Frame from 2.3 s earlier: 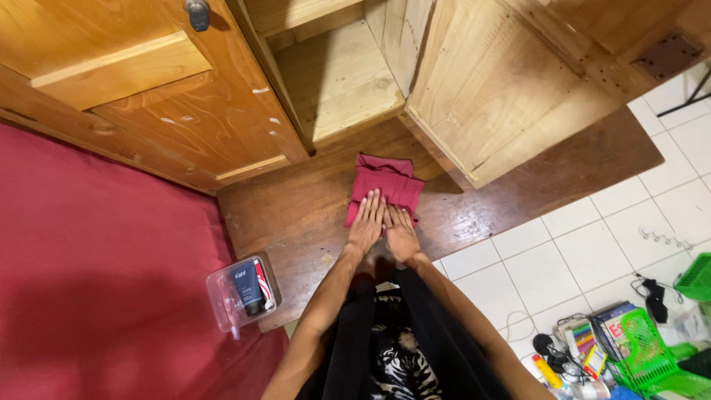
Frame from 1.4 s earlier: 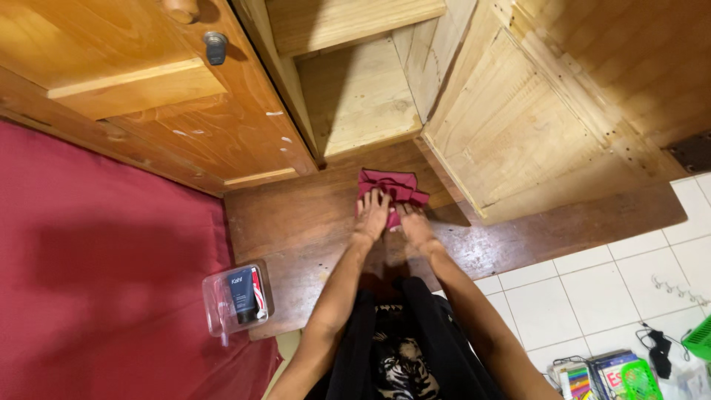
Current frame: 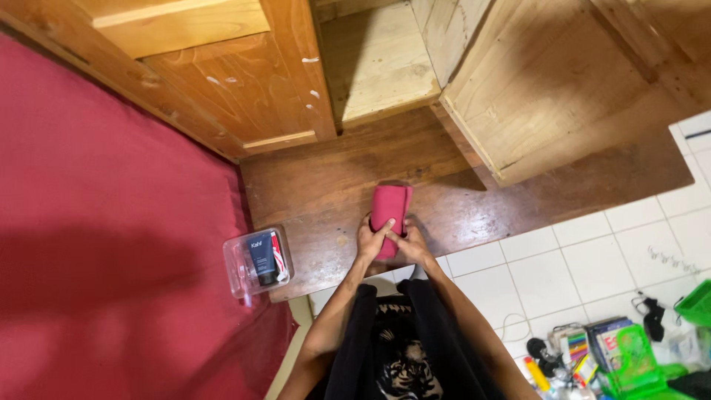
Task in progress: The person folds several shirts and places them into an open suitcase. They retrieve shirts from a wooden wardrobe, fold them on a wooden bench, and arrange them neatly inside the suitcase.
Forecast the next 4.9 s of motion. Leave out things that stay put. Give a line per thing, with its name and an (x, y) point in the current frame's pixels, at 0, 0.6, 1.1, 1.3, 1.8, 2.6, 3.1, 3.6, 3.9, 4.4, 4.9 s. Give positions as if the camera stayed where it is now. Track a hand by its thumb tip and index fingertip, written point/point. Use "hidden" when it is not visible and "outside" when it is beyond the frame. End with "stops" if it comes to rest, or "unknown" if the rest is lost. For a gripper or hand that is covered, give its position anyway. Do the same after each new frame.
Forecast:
dark red shirt: (389, 216) (497, 238) (622, 212) (639, 186) (687, 142) (629, 6) (567, 31) (548, 50) (555, 50) (555, 60) (555, 60)
left hand: (391, 220)/(374, 212) (499, 245)/(497, 239) (614, 225)/(605, 208) (628, 201)/(618, 185) (643, 142)/(627, 111) (605, 31)/(583, 7) (543, 60)/(527, 33) (518, 78)/(508, 58) (529, 67)/(519, 50) (568, 128)/(551, 114) (525, 249)/(515, 243)
right hand: (385, 232)/(394, 222) (492, 254)/(492, 253) (596, 241)/(604, 227) (619, 219)/(628, 200) (689, 174)/(678, 144) (627, 32)/outside (576, 44)/(568, 25) (564, 54)/(556, 38) (571, 51)/(561, 35) (565, 124)/(546, 117) (523, 243)/(513, 243)

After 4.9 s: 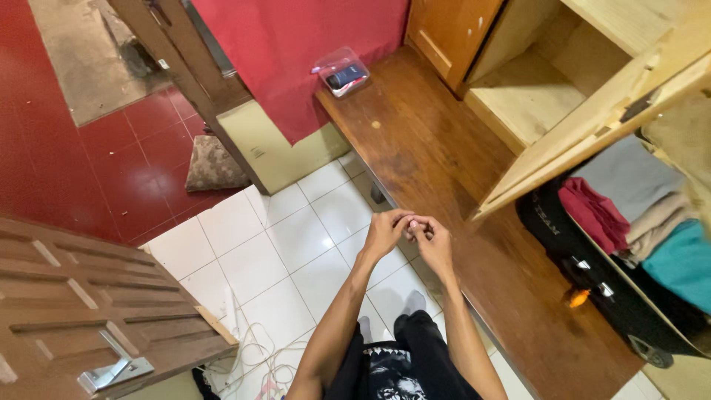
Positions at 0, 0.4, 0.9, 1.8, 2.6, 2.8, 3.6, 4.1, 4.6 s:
left hand: (409, 217)/(411, 214) (408, 177)/(392, 186) (476, 106)/(458, 118) outside outside outside outside outside outside
right hand: (413, 223)/(410, 218) (421, 183)/(420, 179) (481, 126)/(481, 123) (641, 29)/(648, 27) outside outside outside outside outside

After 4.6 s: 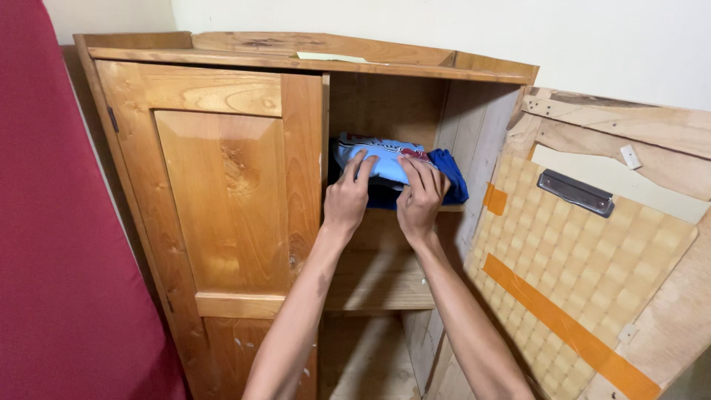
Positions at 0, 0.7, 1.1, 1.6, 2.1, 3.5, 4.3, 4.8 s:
light blue printed T-shirt: (383, 161) (387, 176) (390, 226) (390, 353) outside outside outside outside
left hand: (358, 175)/(372, 155) (363, 197)/(378, 167) (377, 237)/(360, 207) (359, 331)/(360, 322) outside outside outside (563, 383)/(562, 376)
right hand: (414, 182)/(402, 157) (404, 194)/(405, 168) (420, 233)/(423, 213) (414, 348)/(415, 328) outside outside outside (617, 367)/(612, 375)

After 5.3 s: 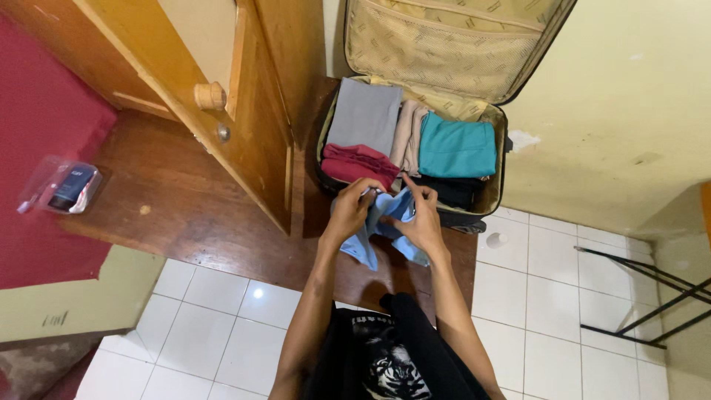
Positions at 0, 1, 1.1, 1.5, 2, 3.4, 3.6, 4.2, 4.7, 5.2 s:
light blue printed T-shirt: (383, 222) (365, 237) (363, 240) (368, 233) (366, 238) (354, 249) stops
wooden wardrobe door with mirror: (206, 72) (206, 72) (206, 72) (219, 121) (200, 105) (208, 129) stops
left hand: (374, 191)/(380, 188) (327, 263)/(308, 232) (315, 262)/(294, 236) (297, 240)/(276, 232) (269, 215)/(262, 214) (338, 265)/(337, 243) (378, 277)/(383, 255) (422, 288)/(423, 275) (418, 279)/(409, 263) (423, 261)/(420, 262)
right hand: (388, 220)/(409, 180) (394, 249)/(398, 236) (386, 254)/(392, 238) (330, 237)/(332, 217) (311, 227)/(311, 212) (452, 268)/(472, 255) (445, 274)/(454, 280) (433, 285)/(440, 283) (424, 278)/(430, 278) (418, 277)/(420, 271)

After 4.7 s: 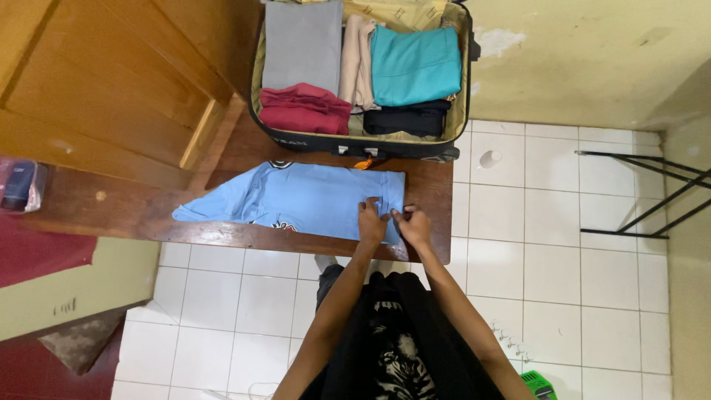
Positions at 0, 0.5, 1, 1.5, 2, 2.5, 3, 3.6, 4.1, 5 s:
light blue printed T-shirt: (306, 201) (306, 200) (304, 199) (297, 197) (284, 201) (275, 198) (272, 201) (267, 201) (263, 198) (260, 211)
left hand: (388, 215)/(377, 200) (391, 195)/(390, 196) (396, 197)/(383, 196) (372, 204)/(372, 199) (356, 193)/(352, 195) (335, 222)/(330, 220) (330, 233)/(328, 228) (318, 225)/(315, 216) (318, 222)/(310, 217) (291, 223)/(289, 217)
right hand: (394, 212)/(402, 211) (386, 213)/(387, 207) (380, 217)/(389, 211) (376, 213)/(382, 209) (368, 205)/(353, 190) (340, 214)/(337, 207) (345, 230)/(333, 220) (324, 225)/(319, 211) (325, 215)/(316, 208) (277, 208)/(267, 192)

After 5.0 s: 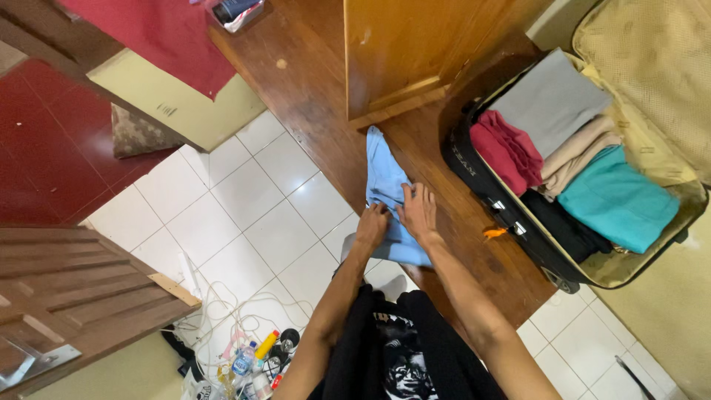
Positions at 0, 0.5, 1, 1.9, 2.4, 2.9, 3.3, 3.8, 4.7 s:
light blue printed T-shirt: (390, 200) (401, 190) (401, 188) (404, 191) (400, 186) (403, 182) (406, 180) (401, 168) (404, 188)
left hand: (388, 222)/(390, 216) (380, 185)/(378, 176) (394, 199)/(396, 186) (400, 246)/(400, 233) (398, 236)/(398, 224) (406, 218)/(400, 206) (405, 226)/(401, 205) (400, 207)/(396, 182) (396, 219)/(399, 197)
right hand: (397, 206)/(403, 188) (440, 163)/(443, 155) (410, 200)/(408, 188) (417, 246)/(418, 234) (410, 242)/(407, 226) (408, 240)/(411, 217) (417, 226)/(412, 209) (404, 213)/(410, 198) (406, 227)/(416, 203)

